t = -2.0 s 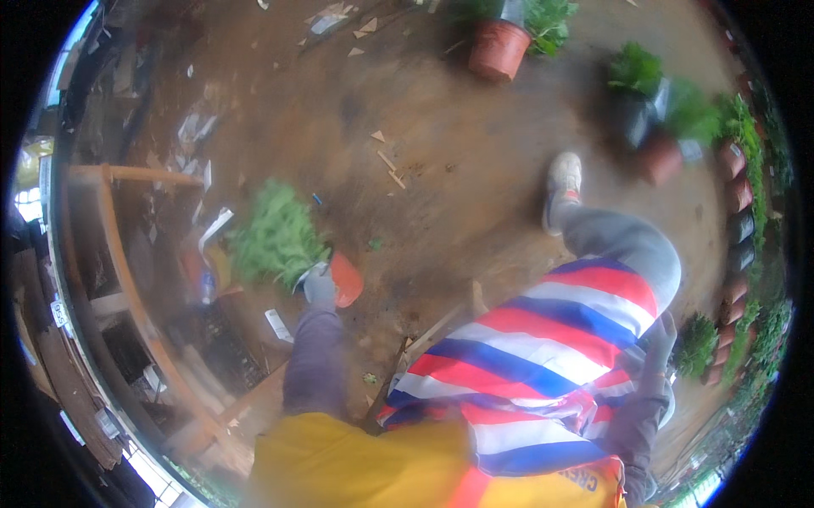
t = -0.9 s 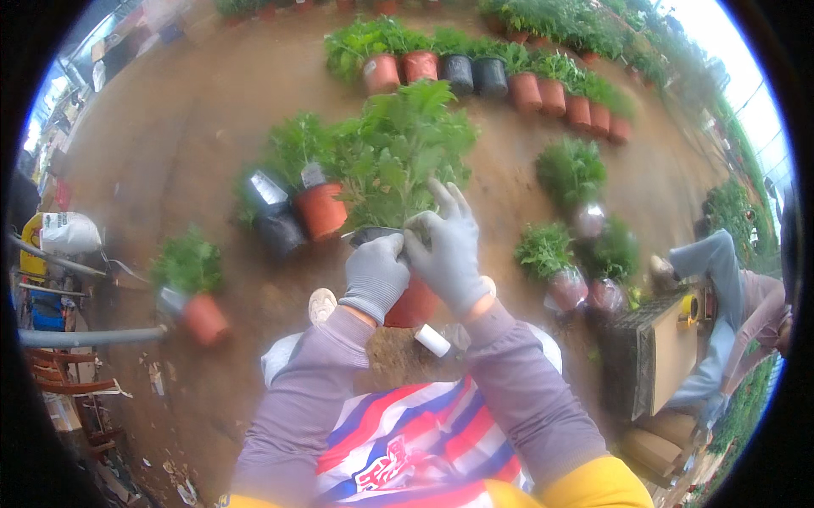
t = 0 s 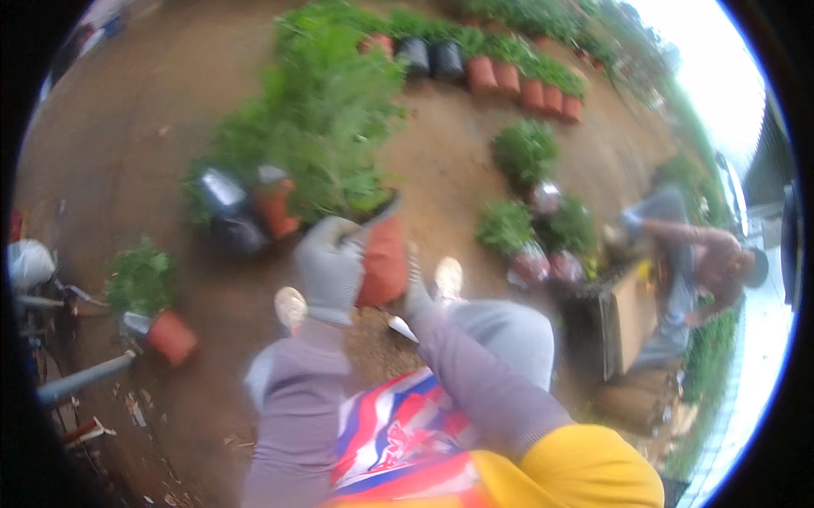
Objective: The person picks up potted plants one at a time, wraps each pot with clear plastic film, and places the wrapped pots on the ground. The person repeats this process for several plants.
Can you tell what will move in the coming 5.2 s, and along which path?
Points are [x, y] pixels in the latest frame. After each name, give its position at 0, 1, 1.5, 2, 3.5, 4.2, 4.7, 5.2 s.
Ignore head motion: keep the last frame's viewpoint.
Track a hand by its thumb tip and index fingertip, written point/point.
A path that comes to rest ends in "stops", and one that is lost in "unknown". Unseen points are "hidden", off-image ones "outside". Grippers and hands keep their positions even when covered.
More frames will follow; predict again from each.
leafy plant in soft orange pot: [350, 190] [461, 71] [509, 75] [548, 111] [437, 145] [402, 136] stops
left hand: [356, 232]/[356, 233] [524, 126]/[566, 82] [550, 114]/[579, 111] [446, 221]/[465, 204] [379, 190]/[391, 171] [312, 179]/[333, 175] [346, 206]/[353, 195] [343, 205]/[342, 190]
right hand: [367, 254]/[373, 230] [532, 197]/[481, 157] [557, 201]/[513, 150] [572, 207]/[535, 154] [443, 205]/[454, 166] [430, 201]/[410, 171] [406, 213]/[422, 170] [418, 219]/[426, 169]

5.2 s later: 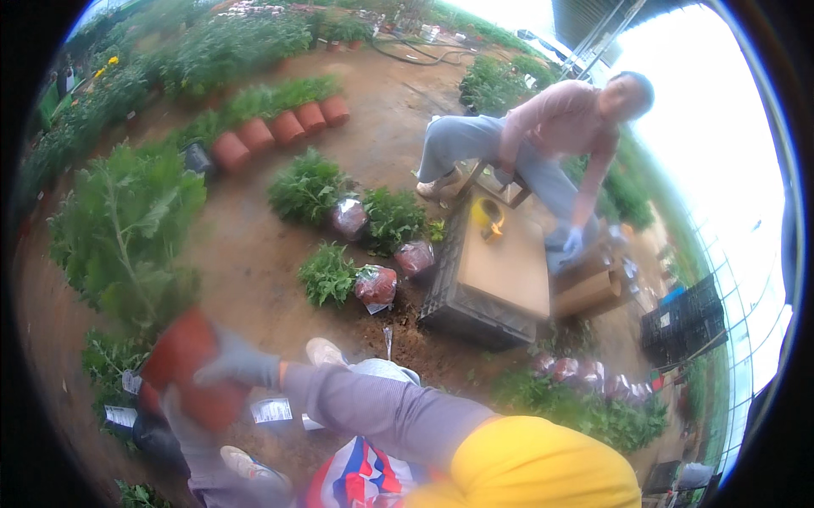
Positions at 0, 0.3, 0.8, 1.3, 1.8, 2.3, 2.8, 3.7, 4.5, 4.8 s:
leafy plant in soft orange pot: [159, 311] [180, 309] [215, 331] [257, 310] [243, 305] [180, 291] [180, 309] [184, 312] [187, 314] [183, 327]
left hand: [170, 390]/[169, 371] [206, 383]/[193, 355] [236, 365]/[246, 327] [281, 347]/[292, 316] [267, 342]/[275, 312] [210, 346]/[157, 315] [182, 340]/[186, 335] [174, 346]/[174, 334] [217, 360]/[178, 335] [222, 364]/[203, 343]
right hand: [202, 378]/[195, 318] [238, 350]/[227, 332] [241, 269]/[243, 245] [285, 243]/[277, 227] [261, 294]/[262, 291] [216, 313]/[208, 296] [198, 330]/[195, 307] [231, 313]/[215, 313] [220, 311]/[217, 301] [215, 328]/[211, 302]

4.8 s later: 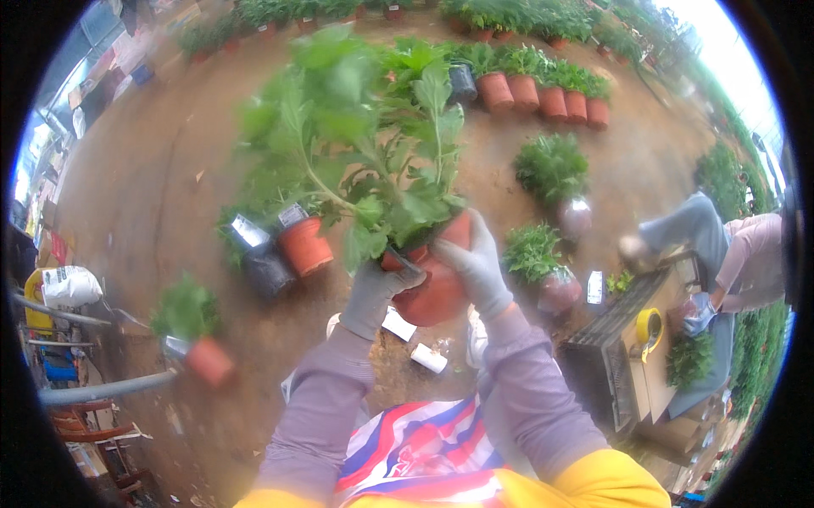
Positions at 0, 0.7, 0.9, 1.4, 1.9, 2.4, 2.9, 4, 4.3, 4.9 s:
leafy plant in soft orange pot: [404, 216] [396, 215] [397, 219] [417, 221] [417, 225] [416, 232] [410, 246] [328, 219] [337, 204] [352, 212]
roll of clear plastic film: [429, 358] [429, 358] [429, 358] [429, 358] [429, 358] [429, 358] [429, 358] [456, 307] [447, 365] [369, 321]
left hand: [420, 271]/[410, 240] [419, 246]/[414, 231] [407, 244]/[407, 230] [417, 279]/[413, 256] [423, 271]/[418, 248] [423, 256]/[421, 236] [400, 259]/[406, 232] [316, 247]/[318, 222] [351, 230]/[350, 209] [366, 242]/[377, 207]
right hand: [441, 239]/[446, 214] [439, 231]/[441, 222] [465, 222]/[453, 212] [462, 245]/[440, 225] [453, 245]/[448, 233] [438, 238]/[442, 230] [422, 231]/[425, 223] [469, 283]/[463, 275] [456, 251]/[443, 237] [388, 230]/[400, 187]

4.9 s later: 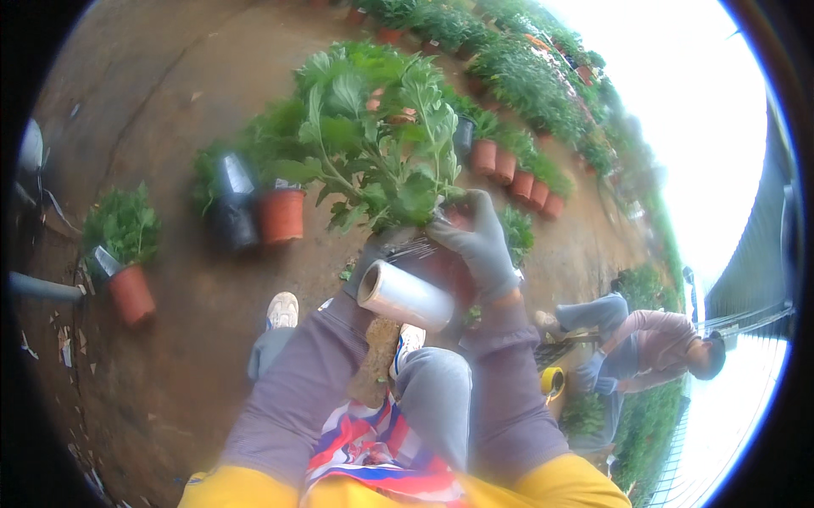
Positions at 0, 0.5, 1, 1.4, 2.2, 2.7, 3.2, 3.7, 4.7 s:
leafy plant in soft orange pot: [407, 203] [390, 195] [383, 188] [408, 205] [390, 203] [400, 211] [434, 205] [406, 210] [400, 199]
roll of clear plastic film: [407, 296] [383, 278] [387, 384] [492, 185] [400, 364] [514, 195] [496, 237] [483, 231] [404, 372]
left hand: [421, 231]/[430, 209] [405, 213]/[411, 195] [381, 208]/[385, 194] [401, 239]/[413, 227] [384, 224]/[384, 213] [387, 229]/[396, 222] [410, 253]/[395, 218] [388, 242]/[398, 234] [416, 222]/[418, 218]
right hand: [430, 230]/[448, 203] [461, 262]/[463, 240] [405, 358]/[403, 335] [490, 224]/[482, 212] [383, 377]/[401, 346] [476, 251]/[480, 228] [485, 263]/[465, 241] [464, 259]/[456, 241] [394, 360]/[404, 331]

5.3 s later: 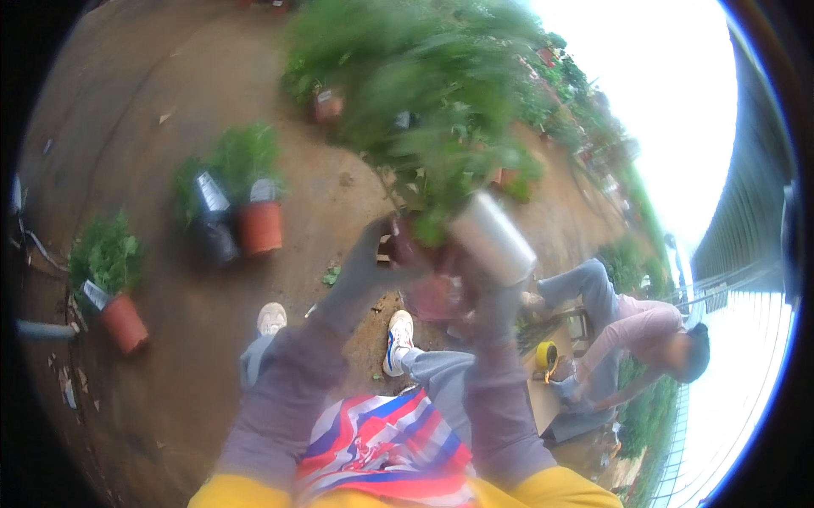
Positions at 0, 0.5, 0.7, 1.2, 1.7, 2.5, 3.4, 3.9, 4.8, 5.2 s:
leafy plant in soft orange pot: [426, 203] [419, 174] [398, 183] [405, 173] [382, 161] [340, 180] [276, 178] [376, 167] [413, 201] [414, 225]
roll of clear plastic film: [492, 237] [458, 218] [407, 301] [498, 197] [465, 166] [389, 309] [385, 314] stops
white printed paper label: [350, 323] [350, 323] [350, 323] [350, 323] [350, 323] [350, 323] [351, 292] hidden hidden hidden
left hand: [412, 257]/[396, 219] [414, 261]/[404, 217] [397, 229]/[397, 210] [402, 256]/[392, 209] [396, 245]/[378, 188] [290, 228]/[313, 213] [269, 180]/[268, 164] [342, 216]/[340, 195] [398, 267]/[369, 229] [404, 268]/[377, 230]
right hand: [468, 255]/[474, 228] [454, 240]/[457, 220] [404, 307]/[418, 276] [478, 235]/[491, 208] [440, 205]/[455, 176] [387, 306]/[391, 311] [327, 320]/[327, 319] [386, 230]/[380, 206] [407, 248]/[401, 245] [425, 254]/[410, 250]

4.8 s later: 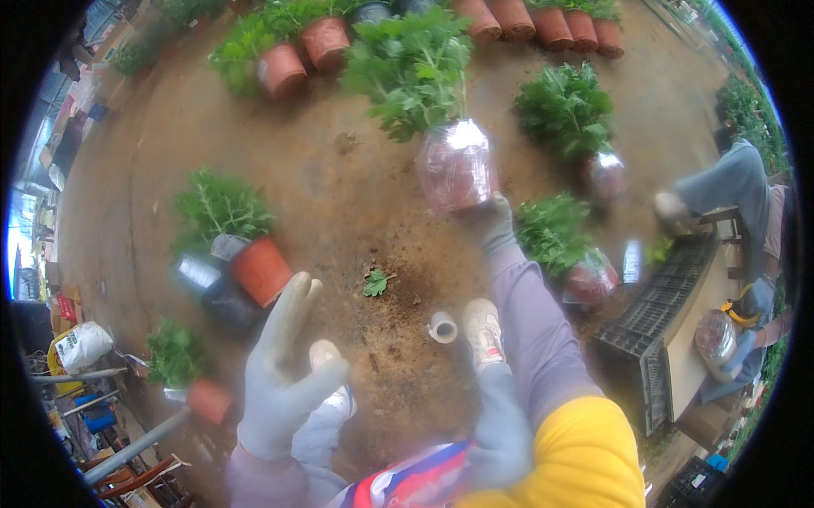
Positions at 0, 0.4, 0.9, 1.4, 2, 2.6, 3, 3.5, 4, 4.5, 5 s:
leafy plant in soft orange pot: [443, 127] [467, 156] [488, 156] stops
roll of clear plastic film: [443, 328] [443, 328] [439, 325] [366, 347] [367, 337] [412, 308] [454, 315] [456, 324] stops
bushy plant in orange pot with black rim: [244, 241] [244, 241] [244, 241] [244, 241] [244, 241] [244, 241] [244, 241] [244, 241] [255, 250] [168, 360] [225, 328]
white printed paper label: [229, 246] [229, 246] [229, 246] [229, 246] [229, 246] [229, 246] [235, 244] [337, 309] [347, 309] stops
left hand: [342, 364]/[301, 287] [348, 368]/[307, 288] [353, 359]/[322, 292] [387, 335]/[375, 314] [382, 328]/[372, 301] [382, 317]/[375, 301] [251, 256]/[245, 246] [327, 298]/[326, 292] [283, 261]/[276, 261] [236, 388]/[219, 339] [259, 345]/[259, 268]
right hand: [468, 194]/[465, 187] [503, 187]/[485, 185] [442, 342]/[440, 303] [386, 346]/[383, 301] [384, 338]/[386, 292] [432, 303]/[435, 285] [452, 307]/[465, 297] [460, 303]/[466, 281] [477, 296]/[479, 272] [375, 366]/[361, 298] [363, 384]/[346, 277]

